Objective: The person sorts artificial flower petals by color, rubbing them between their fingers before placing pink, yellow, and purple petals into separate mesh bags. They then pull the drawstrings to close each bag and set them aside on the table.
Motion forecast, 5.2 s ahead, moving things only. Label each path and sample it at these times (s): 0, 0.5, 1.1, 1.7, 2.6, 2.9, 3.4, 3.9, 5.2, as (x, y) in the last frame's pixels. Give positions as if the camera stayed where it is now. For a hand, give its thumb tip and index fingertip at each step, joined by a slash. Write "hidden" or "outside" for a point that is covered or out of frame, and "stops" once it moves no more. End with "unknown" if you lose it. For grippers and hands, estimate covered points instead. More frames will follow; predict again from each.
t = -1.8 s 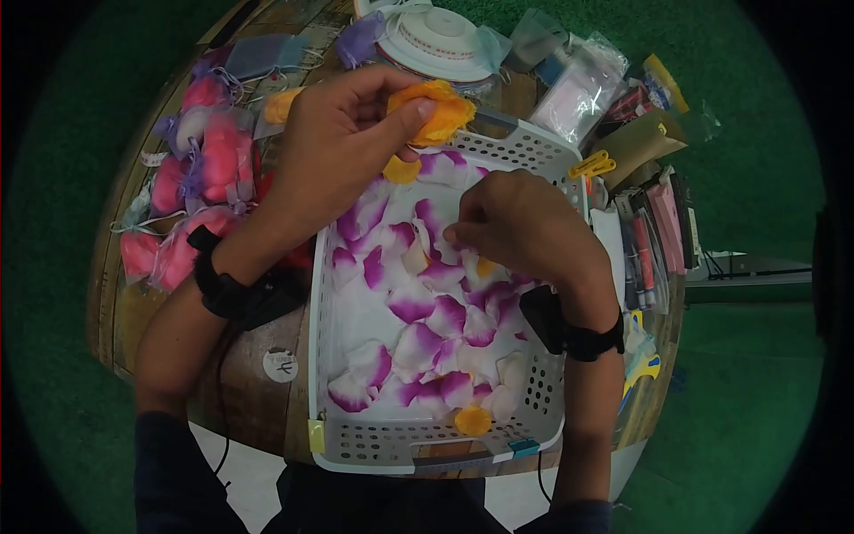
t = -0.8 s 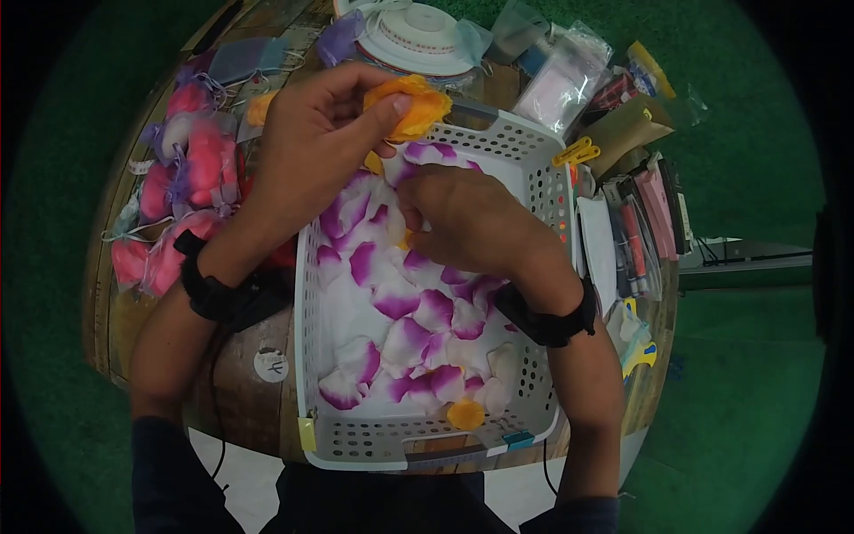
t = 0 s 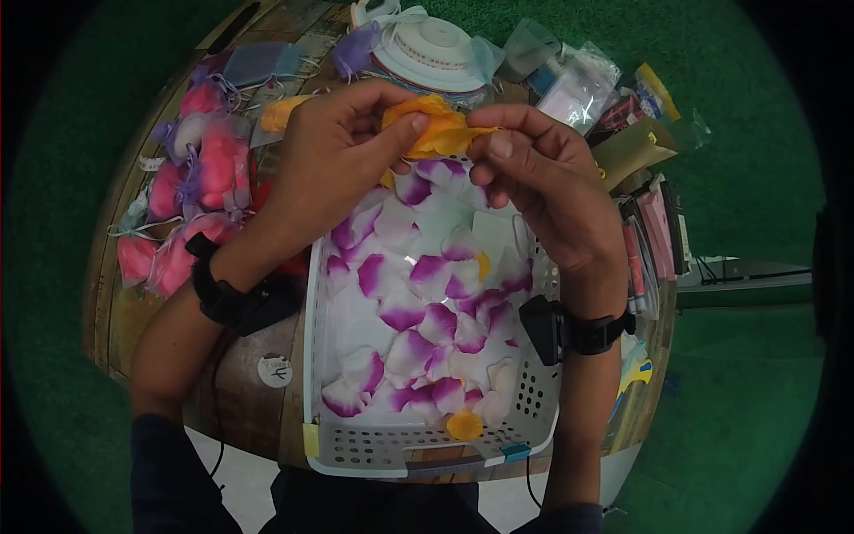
stack of yellow-orange petals: (424, 127) (422, 127) (418, 138) (436, 137) (422, 112) (421, 110) (416, 105) (427, 115) (435, 139)
yellow petal: (466, 135) (482, 133) (427, 153) (431, 149) hidden hidden hidden hidden hidden
yellow petal: (387, 178) (387, 178) (387, 178) (387, 178) (387, 178) (376, 175) (429, 116) (395, 125) hidden
left hand: (421, 122)/(421, 116) (420, 123)/(421, 115) (426, 133)/(432, 120) (432, 125)/(444, 115) (411, 111)/(417, 95) (414, 107)/(419, 91) (411, 104)/(417, 92) (416, 117)/(425, 101) (428, 145)/(432, 122)
right hand: (494, 132)/(472, 123) (510, 111)/(496, 113) (432, 144)/(435, 139) (447, 131)/(453, 135) (392, 173)/(411, 167) (394, 181)/(407, 177) (492, 125)/(479, 140) (448, 119)/(443, 131) (493, 246)/(502, 233)

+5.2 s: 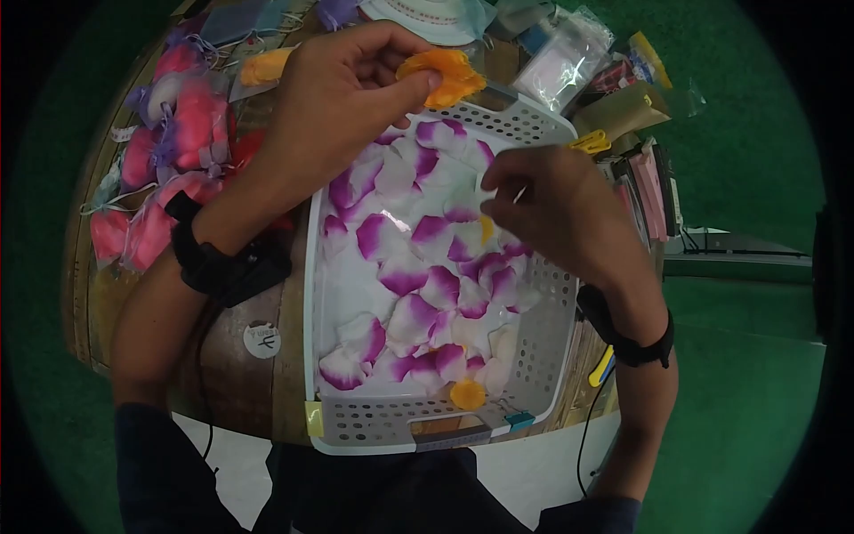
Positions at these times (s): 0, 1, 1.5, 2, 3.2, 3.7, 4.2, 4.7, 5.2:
stack of yellow-orange petals: (442, 77) (458, 99) (478, 127) (474, 126) (488, 128) (485, 104) (498, 112) (494, 127) (495, 129)
yellow petal: (486, 228) (531, 177) (572, 243) (545, 215) (561, 160) (492, 150) (508, 113) hidden hidden
left hand: (436, 82)/(437, 61) (448, 102)/(447, 81) (466, 130)/(466, 112) (462, 128)/(461, 112) (481, 122)/(489, 120) (481, 109)/(487, 107) (483, 120)/(491, 112) (501, 135)/(496, 128) (489, 119)/(493, 115)
right hand: (501, 191)/(509, 178) (543, 175)/(546, 191) (554, 196)/(586, 215) (533, 183)/(525, 165) (557, 160)/(544, 140) (509, 136)/(501, 132) (525, 108)/(515, 109) (523, 118)/(529, 122) (522, 122)/(506, 106)

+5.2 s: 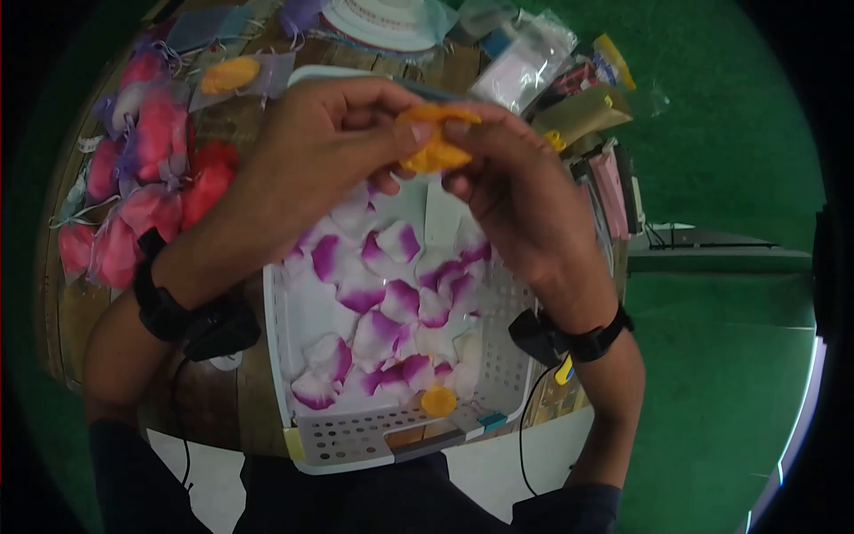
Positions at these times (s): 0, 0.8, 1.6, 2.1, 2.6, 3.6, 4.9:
yellow petal: (438, 400) (421, 402) (418, 318) (398, 323) (392, 307) (501, 161) (495, 165)
yellow petal: hidden hidden (396, 323) (392, 343) (385, 338) (477, 191) hidden
left hand: (427, 129)/(435, 123) (437, 140)/(427, 132) (413, 126)/(411, 124) (430, 127)/(426, 126) (420, 126)/(423, 126) (427, 124)/(427, 129) (429, 142)/(435, 142)
right hand: (465, 129)/(450, 114) (430, 407)/(442, 399) (448, 331)/(438, 316) (407, 337)/(405, 313) (397, 325)/(393, 288) (491, 189)/(498, 155) (490, 199)/(500, 151)

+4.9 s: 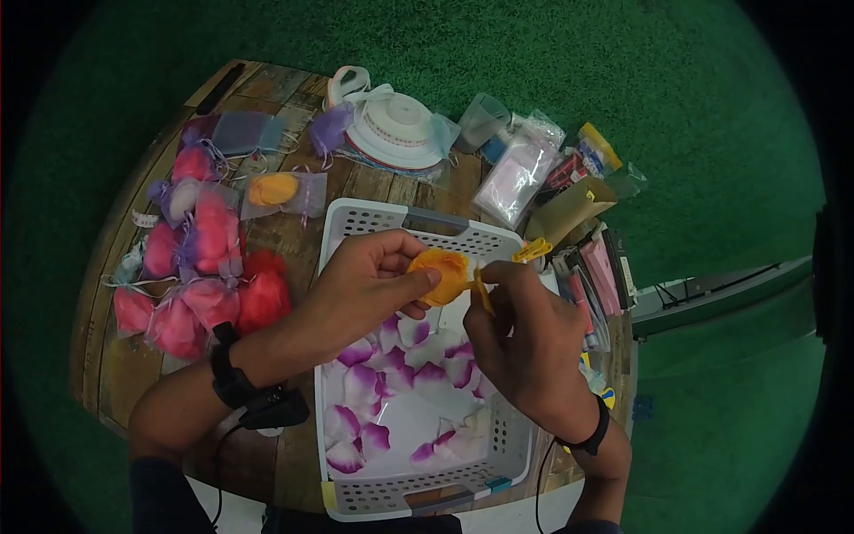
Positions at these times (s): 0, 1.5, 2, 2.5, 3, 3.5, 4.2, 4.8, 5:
stack of yellow-orange petals: (439, 275) (443, 278) (444, 283) (435, 288) stops
yellow petal: (482, 290) (466, 287) (468, 294) (454, 291) (461, 293) (468, 292) (467, 304) (472, 285) (440, 292)
left hand: (436, 273)/(441, 268) (436, 280)/(441, 269) (438, 285)/(441, 275) (435, 285)/(439, 281) (438, 291)/(445, 280) (440, 283)/(444, 276) (438, 293)/(440, 285) stops
right hand: (481, 312)/(485, 279) (487, 283)/(484, 282) (478, 273)/(474, 281) (468, 280)/(457, 282) (458, 278)/(465, 279) (469, 283)/(461, 280) (465, 293)/(467, 287) (492, 309)/(491, 287) (470, 318)/(451, 295)

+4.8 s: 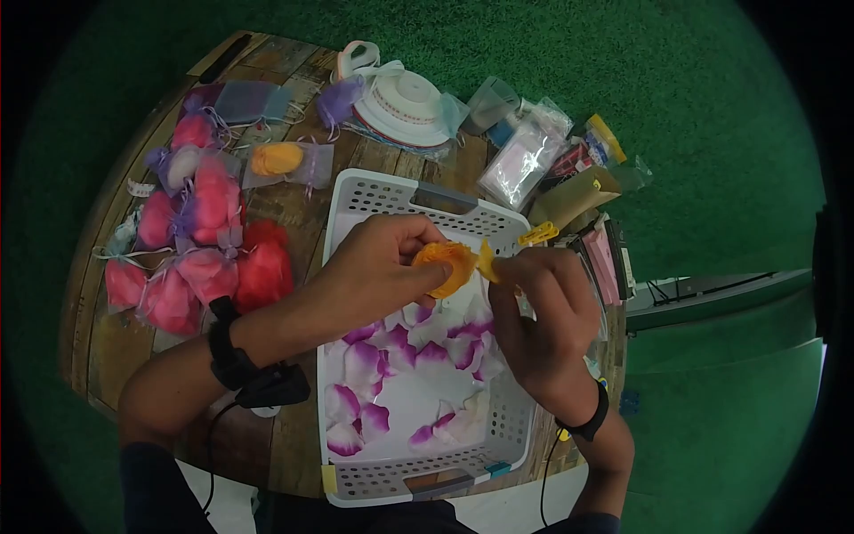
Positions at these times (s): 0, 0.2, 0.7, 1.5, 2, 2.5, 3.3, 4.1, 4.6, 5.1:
stack of yellow-orange petals: (444, 267) (446, 265) (444, 266) (444, 256) (454, 240) (444, 235) (458, 232) (455, 240) (453, 240) (448, 279)
yellow petal: (487, 262) (453, 268) hidden hidden hidden hidden hidden hidden hidden hidden
left hand: (453, 267)/(454, 262) (453, 268)/(457, 261) (453, 266)/(461, 260) (444, 261)/(458, 250) (452, 253)/(465, 248) (443, 230)/(458, 231) (461, 241)/(471, 230) (452, 228)/(460, 233) (447, 228)/(460, 229) (452, 271)/(461, 276)
right hand: (506, 287)/(508, 264) (481, 297)/(466, 271) (487, 298)/(468, 259) (480, 307)/(462, 260) (484, 309)/(466, 258) (453, 255)/(463, 241) (464, 222)/(469, 231) (491, 245)/(479, 247) (476, 250)/(481, 254) (465, 286)/(479, 277)

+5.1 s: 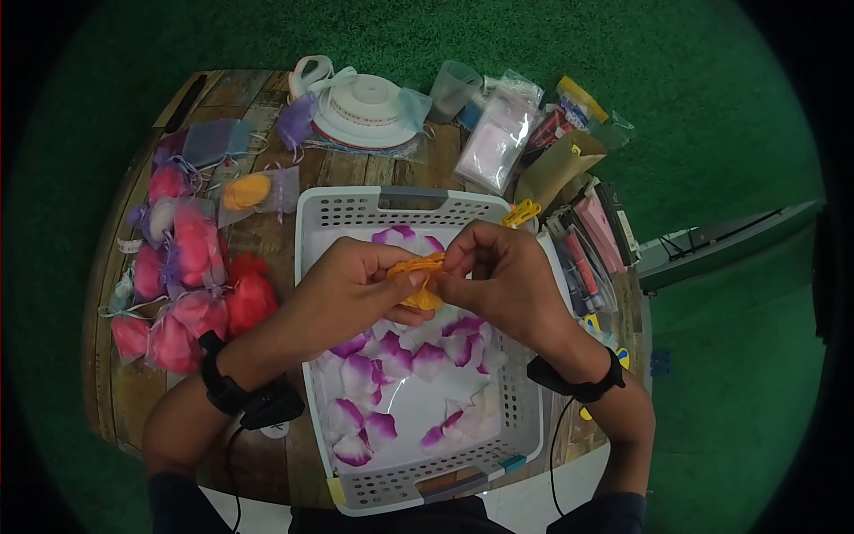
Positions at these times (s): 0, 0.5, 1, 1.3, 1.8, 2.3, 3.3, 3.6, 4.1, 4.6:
stack of yellow-orange petals: (419, 282) (422, 282) (434, 262) (424, 241) (435, 266) (464, 317) (543, 309) (531, 297) (534, 287) (545, 306)
left hand: (419, 274)/(434, 276) (420, 256)/(441, 275) (419, 249)/(435, 247) (404, 236)/(417, 222) (429, 262)/(428, 235) (436, 315)/(444, 289) (526, 307)/(521, 277) (509, 299)/(513, 260) (554, 289)/(518, 246) (537, 313)/(534, 284)
right hand: (437, 286)/(452, 274) (441, 284)/(448, 262) (440, 263)/(444, 245) (431, 235)/(437, 227) (445, 271)/(453, 253) (469, 322)/(473, 298) (566, 314)/(550, 289) (556, 304)/(547, 276) (557, 307)/(549, 297) (557, 323)/(562, 284)

